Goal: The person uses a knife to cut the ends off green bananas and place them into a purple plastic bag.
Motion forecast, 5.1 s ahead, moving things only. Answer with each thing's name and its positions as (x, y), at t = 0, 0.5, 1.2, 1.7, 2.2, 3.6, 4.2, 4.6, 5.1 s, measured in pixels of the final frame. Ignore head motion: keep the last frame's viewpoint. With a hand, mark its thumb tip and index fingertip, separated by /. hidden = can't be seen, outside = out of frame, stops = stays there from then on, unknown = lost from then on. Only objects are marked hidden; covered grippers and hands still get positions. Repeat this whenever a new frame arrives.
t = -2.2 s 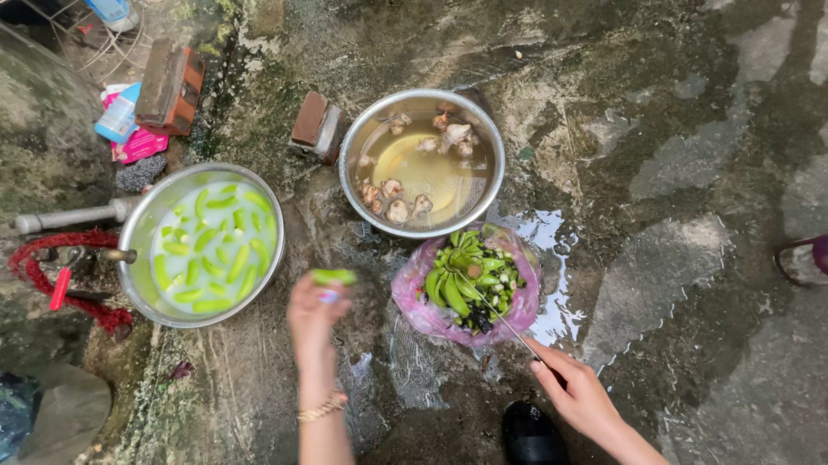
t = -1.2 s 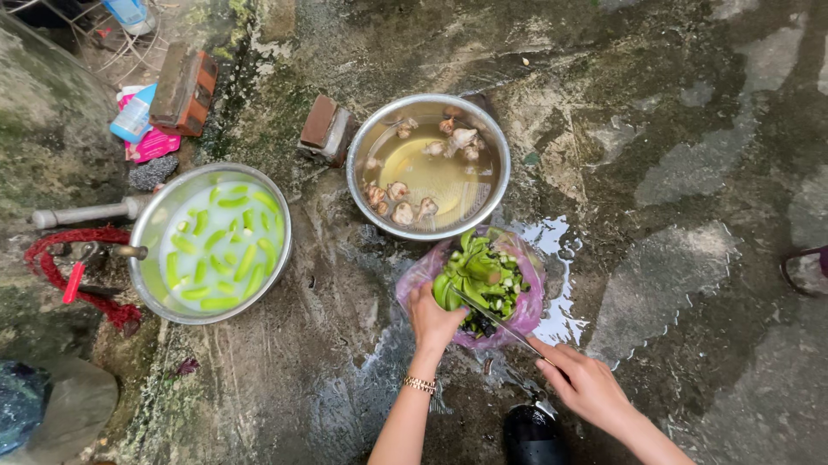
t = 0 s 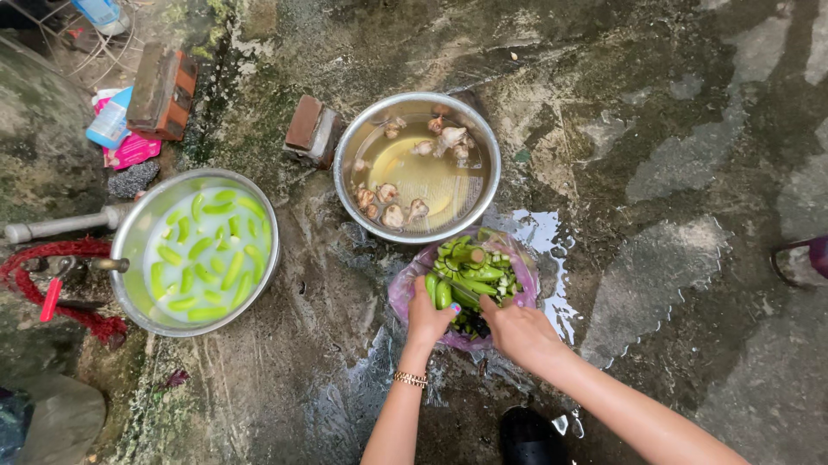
kitchen knife: hidden hidden (511, 288) (503, 306) (513, 319) (507, 329) (505, 345) (501, 335) (498, 335)
small green banana: hidden hidden (443, 287) (420, 294) (450, 306) (475, 325) (441, 305) stops
left hand: (454, 305)/(428, 277) (461, 298)/(431, 276) (454, 304)/(431, 274) (436, 302)/(428, 284) (468, 312)/(442, 295) (483, 325)/(474, 309) (452, 310)/(445, 300) stops
right hand: (491, 317)/(489, 297) (495, 305)/(491, 292) (524, 311)/(519, 292) (508, 325)/(502, 298) (538, 358)/(531, 332) (532, 370)/(525, 338) (535, 388)/(527, 355) (530, 382)/(526, 350) (528, 384)/(522, 348)

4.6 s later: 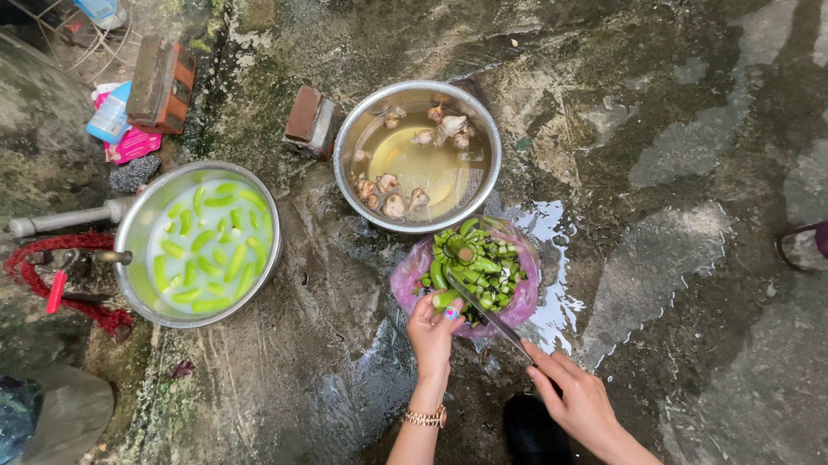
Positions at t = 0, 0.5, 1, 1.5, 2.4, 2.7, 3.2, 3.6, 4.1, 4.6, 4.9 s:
small green banana: (445, 298) (446, 301) (417, 289) hidden hidden hidden hidden hidden hidden hidden hidden
small green banana: (441, 311) (441, 311) (441, 311) (441, 311) (446, 309) (451, 308) (477, 322) (437, 301) (444, 307) (414, 292) (252, 247)
left hand: (456, 305)/(447, 293) (458, 303)/(450, 293) (420, 296)/(413, 282) (419, 288)/(409, 284) (445, 316)/(436, 302) (458, 319)/(444, 306) (478, 336)/(468, 312) (443, 306)/(432, 294) (453, 312)/(444, 302) (417, 299)/(410, 288) (299, 252)/(269, 240)
right hand: (532, 373)/(527, 341) (530, 375)/(523, 340) (533, 365)/(528, 339) (529, 364)/(522, 334) (538, 368)/(533, 343) (531, 371)/(525, 345) (517, 350)/(514, 329) (526, 372)/(521, 347) (524, 378)/(518, 345) (529, 368)/(525, 342) (534, 371)/(528, 340)

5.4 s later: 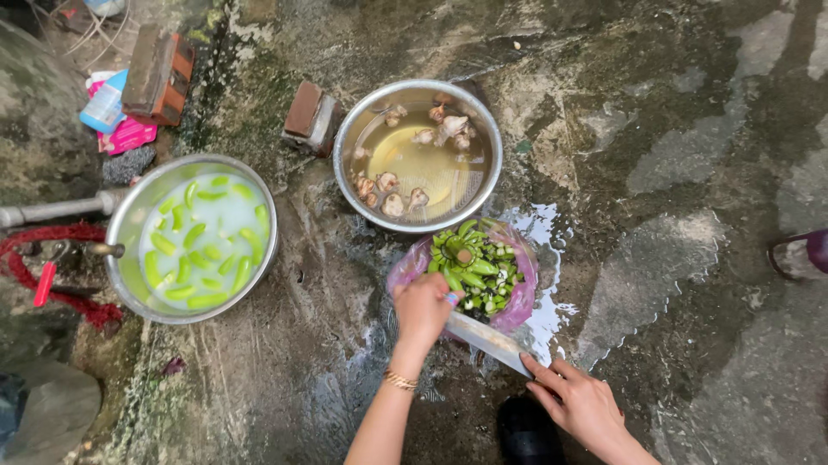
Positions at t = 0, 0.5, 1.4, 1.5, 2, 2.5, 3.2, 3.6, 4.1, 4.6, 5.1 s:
kitchen knife: (501, 347) (535, 327) (530, 298) (529, 297) (520, 286) (520, 307) (498, 326) (499, 305) (487, 322) (488, 308) (484, 318)
green banana bunch on stalk: (463, 260) (461, 256) (499, 257) (500, 257) stops
small green banana: hidden hidden (476, 271) (476, 272) (482, 276) (441, 277) (433, 285) (453, 290) (436, 294) (446, 297) hidden
left hand: (461, 294)/(443, 297) (449, 281)/(426, 275) (486, 284)/(470, 270) (486, 286)/(469, 268) (489, 289)/(474, 265) (451, 283)/(446, 278) (440, 286)/(437, 280) (451, 294)/(448, 280) (444, 305)/(437, 286) (452, 310)/(442, 287) (317, 265)/(300, 253)
right hand: (532, 387)/(523, 352) (561, 370)/(556, 338) (547, 328)/(540, 303) (548, 329)/(539, 304) (532, 309)/(528, 288) (537, 339)/(532, 310) (522, 367)/(517, 338) (514, 335)/(511, 312) (519, 367)/(509, 332) (505, 335)/(500, 310) (512, 358)/(506, 327)

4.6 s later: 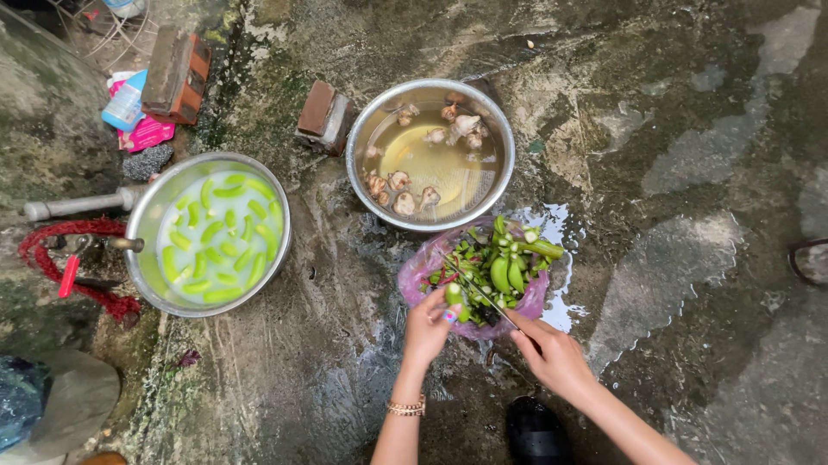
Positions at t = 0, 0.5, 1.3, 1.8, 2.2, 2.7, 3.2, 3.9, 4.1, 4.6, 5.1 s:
kitchen knife: (497, 307) (491, 317) (556, 324) (534, 304) (536, 312) (539, 293) (508, 324) (514, 310) (519, 323) (544, 312) (584, 307)
green banana bunch on stalk: (517, 258) (517, 258) (517, 258) (507, 257) (507, 262) (523, 252) (531, 245) (531, 245) (531, 245) (531, 245) (534, 233)
small green banana: (499, 274) (499, 274) (499, 274) (485, 271) (483, 276) (480, 272) (445, 280) (463, 282) (426, 274) hidden hidden
left hand: (460, 308)/(451, 286) (328, 260)/(310, 248) (487, 285)/(475, 272) (493, 283)/(480, 270) (492, 288)/(478, 275) (488, 284)/(477, 264) (447, 286)/(446, 278) (452, 286)/(463, 276) (415, 275)/(424, 268) (409, 256)/(411, 248) (534, 263)/(514, 253)
right hand: (514, 334)/(508, 310) (519, 358)/(514, 327) (582, 364)/(576, 338) (560, 346)/(557, 321) (562, 353)/(556, 328) (549, 322)/(545, 296) (530, 362)/(526, 334) (526, 339)/(525, 316) (526, 345)/(524, 321) (559, 349)/(556, 325) (600, 351)/(597, 327)

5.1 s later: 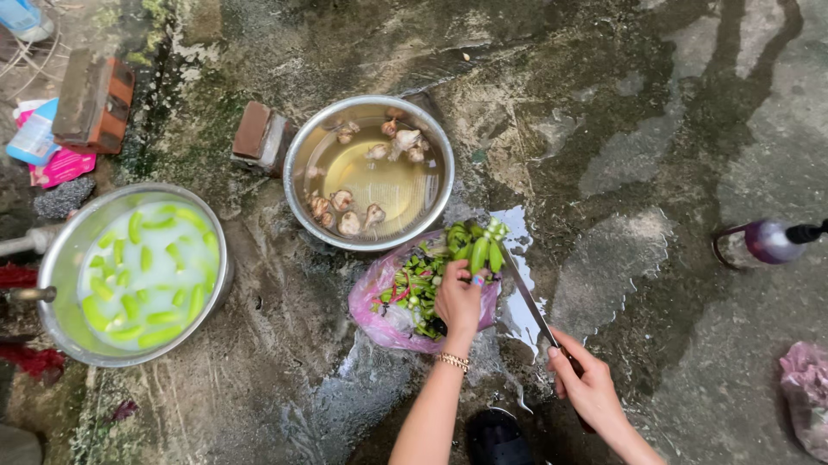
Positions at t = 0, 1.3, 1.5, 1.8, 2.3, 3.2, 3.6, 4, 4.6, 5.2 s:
kitchen knife: (536, 311) (499, 334) (490, 320) (489, 319) (483, 322) (480, 329) (474, 323) (475, 328) (470, 326) (464, 329)
green banana bunch on stalk: (477, 245) (429, 273) (429, 273) (437, 279) (441, 282) (442, 286) (441, 280) (442, 284) stops
small green banana: hidden (410, 286) (409, 286) (420, 297) (423, 301) (426, 308) (425, 306) (419, 307) (419, 312) (419, 314)
left hand: (484, 273)/(465, 265) (417, 295)/(390, 283) (411, 291)/(395, 279) (420, 300)/(409, 288) (421, 306)/(417, 297) (426, 311)/(423, 300) (439, 309)/(418, 301) (432, 306)/(418, 299) (430, 308)/(416, 303) (429, 313)/(417, 316)
right hand: (553, 354)/(549, 330) (521, 365)/(512, 341) (514, 346)/(503, 322) (508, 339)/(497, 316) (497, 340)/(489, 320) (495, 350)/(491, 327) (493, 350)/(487, 325) (493, 351)/(486, 330) (490, 352)/(484, 331) (480, 355)/(477, 330)

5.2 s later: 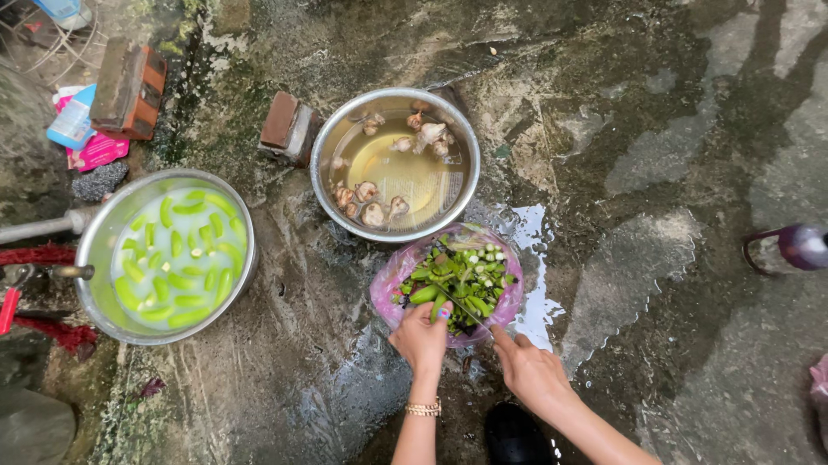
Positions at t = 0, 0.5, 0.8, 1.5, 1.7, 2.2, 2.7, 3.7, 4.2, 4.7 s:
kitchen knife: (485, 324) (499, 322) (514, 335) (464, 334) (462, 335) (479, 337) (462, 341) (477, 328) (492, 339) (549, 311)
small green banana: (439, 307) (442, 288) (430, 296) (406, 314) (406, 315) (401, 306) (404, 307) hidden hidden hidden
left hand: (449, 307)/(437, 309) (448, 303)/(438, 292) (435, 309)/(420, 294) (419, 318)/(402, 301) (418, 320)/(403, 303) (412, 310)/(397, 297) (411, 313)/(403, 301) (373, 296)/(362, 289) (416, 285)/(406, 282) (452, 290)/(446, 293)
right hand: (500, 351)/(497, 326) (519, 345)/(512, 329) (530, 357)/(521, 336) (500, 376)/(485, 341) (498, 378)/(483, 344) (497, 362)/(488, 337) (493, 381)/(482, 350) (508, 370)/(499, 339) (527, 382)/(520, 355) (577, 358)/(569, 330)

